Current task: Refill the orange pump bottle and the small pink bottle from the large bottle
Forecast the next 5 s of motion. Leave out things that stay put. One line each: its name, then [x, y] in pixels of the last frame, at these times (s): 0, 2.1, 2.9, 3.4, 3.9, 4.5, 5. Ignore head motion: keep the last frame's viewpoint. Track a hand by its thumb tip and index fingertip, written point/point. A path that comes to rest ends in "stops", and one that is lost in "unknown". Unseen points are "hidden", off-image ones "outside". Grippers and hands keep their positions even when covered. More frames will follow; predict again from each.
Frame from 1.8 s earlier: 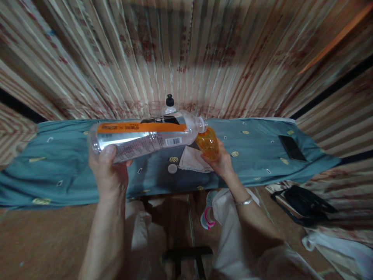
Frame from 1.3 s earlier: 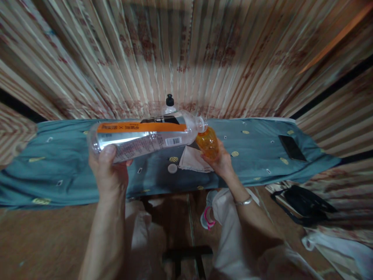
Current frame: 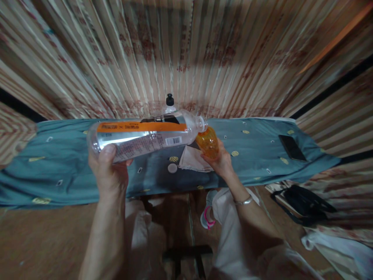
large clear bottle with orange label: [146, 135] [147, 135] [147, 136] [146, 135] [146, 135] [149, 136] [158, 134]
left hand: [118, 144]/[109, 122] [116, 144]/[110, 121] [118, 143]/[106, 122] [117, 144]/[103, 122] [118, 144]/[104, 123] [117, 141]/[114, 135] [124, 140]/[124, 137]

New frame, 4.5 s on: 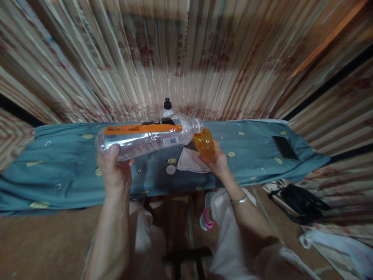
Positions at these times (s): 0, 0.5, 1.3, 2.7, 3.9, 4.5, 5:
large clear bottle with orange label: [149, 138] [156, 136] [160, 126] [154, 134] [148, 132] [145, 135] [144, 137]
left hand: [118, 143]/[115, 137] [124, 142]/[124, 140] [125, 129]/[124, 130] [119, 134]/[122, 137] [109, 132]/[115, 135] [104, 134]/[111, 131] [104, 135]/[109, 133]

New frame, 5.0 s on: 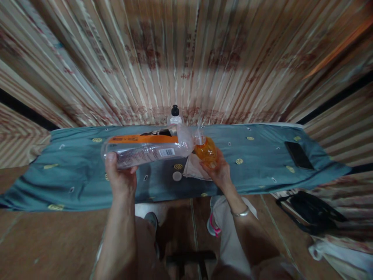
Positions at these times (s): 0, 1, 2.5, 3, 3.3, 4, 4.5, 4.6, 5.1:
large clear bottle with orange label: [152, 148] [145, 149] stops
left hand: [114, 150]/[118, 145] [102, 153]/[113, 147] [96, 152]/[110, 142] [94, 153]/[112, 143] [95, 154]/[113, 146] stops

